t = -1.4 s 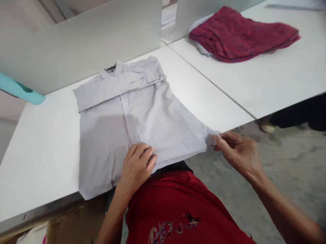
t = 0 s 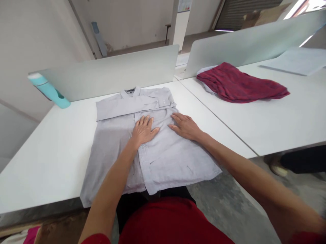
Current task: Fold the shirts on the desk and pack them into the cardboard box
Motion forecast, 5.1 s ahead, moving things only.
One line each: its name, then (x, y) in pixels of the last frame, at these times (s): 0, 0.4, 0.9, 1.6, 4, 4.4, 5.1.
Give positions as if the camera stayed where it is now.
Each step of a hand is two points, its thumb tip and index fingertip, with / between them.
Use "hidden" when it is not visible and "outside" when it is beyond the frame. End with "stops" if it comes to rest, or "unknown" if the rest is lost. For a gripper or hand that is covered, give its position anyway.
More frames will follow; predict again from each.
light grey button-up shirt: (140, 137) (140, 138) (143, 137) (144, 138) (145, 138) (144, 141) (142, 146)
left hand: (157, 128)/(151, 118) (156, 128)/(150, 118) (155, 128)/(150, 119) (138, 119)/(137, 123) (86, 199)/(81, 189) (86, 204)/(91, 184) (81, 183)/(89, 179)
right hand: (169, 125)/(170, 116) (178, 127)/(179, 118) (169, 120)/(169, 112) (179, 114)/(178, 111) unknown

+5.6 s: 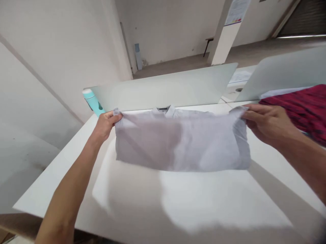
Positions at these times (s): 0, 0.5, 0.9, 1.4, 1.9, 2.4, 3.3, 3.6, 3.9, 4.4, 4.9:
light grey button-up shirt: (178, 141) (174, 137) stops
left hand: (123, 117)/(120, 119) (133, 124)/(130, 125) (132, 116)/(130, 116) (133, 119)/(131, 118) (140, 114)/(136, 116) (142, 117)/(139, 116) (150, 109)/(151, 111) (156, 112)/(147, 112) (155, 117)/(148, 114) (155, 111)/(156, 111) (157, 108)/(158, 110)
right hand: (230, 113)/(236, 115) (204, 118)/(212, 119) (208, 109)/(214, 108) (204, 113)/(208, 113) (202, 111)/(204, 113) (191, 112)/(192, 112) (177, 110)/(176, 111) (176, 111)/(174, 112) (175, 112)/(173, 112) (174, 107)/(170, 107) (173, 105)/(168, 105)

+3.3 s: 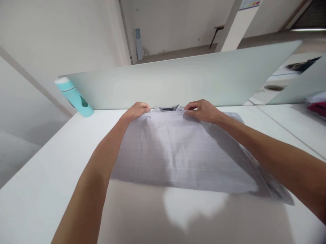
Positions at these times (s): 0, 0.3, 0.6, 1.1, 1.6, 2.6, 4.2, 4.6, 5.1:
light grey button-up shirt: (181, 150) (182, 151) (181, 151) (179, 148) (180, 149) (180, 150) (184, 147) (170, 146) (175, 145)
left hand: (150, 110)/(151, 113) (158, 114)/(145, 114) (156, 121)/(147, 116) (157, 112)/(157, 112) (159, 109)/(160, 111) (154, 113)/(156, 114) (127, 117)/(124, 119) (130, 106)/(124, 110) (127, 113)/(124, 114)
right hand: (187, 113)/(185, 114) (185, 115)/(182, 115) (184, 116)/(182, 116) (183, 108)/(177, 108) (181, 105)/(174, 104) (176, 113)/(174, 114) (216, 116)/(219, 113) (232, 113)/(226, 111) (233, 113)/(224, 111)

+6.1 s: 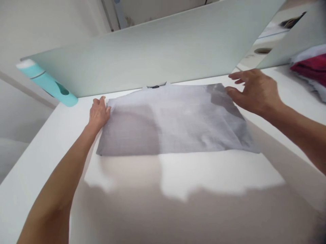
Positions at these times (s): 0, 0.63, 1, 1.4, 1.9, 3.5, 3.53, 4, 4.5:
light grey button-up shirt: (171, 121) (165, 122) (165, 122) (165, 122) (165, 122) (177, 177) (177, 176) (177, 175) (179, 180)
left hand: (109, 108)/(105, 98) (128, 138)/(124, 123) (155, 129)/(151, 113) (147, 129)/(141, 115) (108, 144)/(101, 140) (144, 139)/(152, 124) (144, 138)/(152, 124) (139, 138)/(152, 125) (143, 138)/(156, 123)
right hand: (225, 90)/(226, 79) (220, 128)/(217, 113) (177, 133)/(176, 117) (226, 117)/(232, 107) (221, 124)/(232, 124) (258, 181)/(306, 208) (258, 181)/(306, 208) (249, 181)/(254, 181) (249, 183)/(254, 180)

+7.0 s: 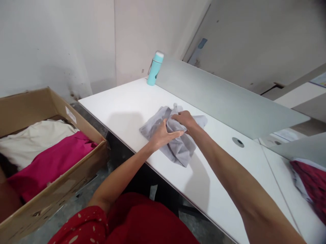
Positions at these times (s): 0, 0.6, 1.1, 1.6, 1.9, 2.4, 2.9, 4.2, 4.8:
light grey button-up shirt: (173, 134) (173, 134) (175, 133) (175, 131) (175, 131) (178, 131) stops
left hand: (184, 132)/(169, 118) (162, 128)/(157, 125) (157, 126)/(157, 123) (152, 124)/(153, 122) (150, 123)/(149, 123) (156, 120)/(154, 119) (149, 128)/(150, 126) (146, 125)/(146, 126) (152, 119)/(151, 120)
right hand: (172, 119)/(174, 118) (179, 119)/(178, 115) (169, 127)/(169, 120) (164, 128)/(163, 122) (163, 132)/(162, 123) (176, 145)/(173, 135) (181, 163)/(178, 160) (183, 163)/(178, 162) (185, 163)/(181, 160)

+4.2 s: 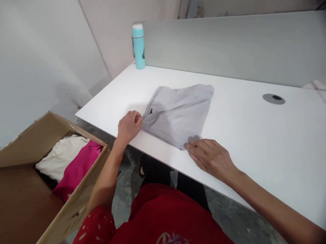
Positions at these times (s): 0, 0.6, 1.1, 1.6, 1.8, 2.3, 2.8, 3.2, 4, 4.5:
left hand: (141, 119)/(142, 120) (149, 109)/(148, 110) (143, 117)/(139, 119) (142, 129)/(141, 128) (141, 129)/(140, 128) (138, 126)/(140, 125) (137, 124)/(139, 124) (137, 125)/(139, 125) (138, 120)/(141, 120) (137, 121)/(139, 121)
right hand: (192, 149)/(186, 148) (194, 148)/(188, 146) (191, 150)/(189, 147) (183, 145)/(185, 148) (183, 144)/(187, 150) (186, 144)/(190, 153) (185, 145)/(191, 153) (191, 143)/(189, 146) (191, 138)/(193, 143) (195, 138)/(197, 145)

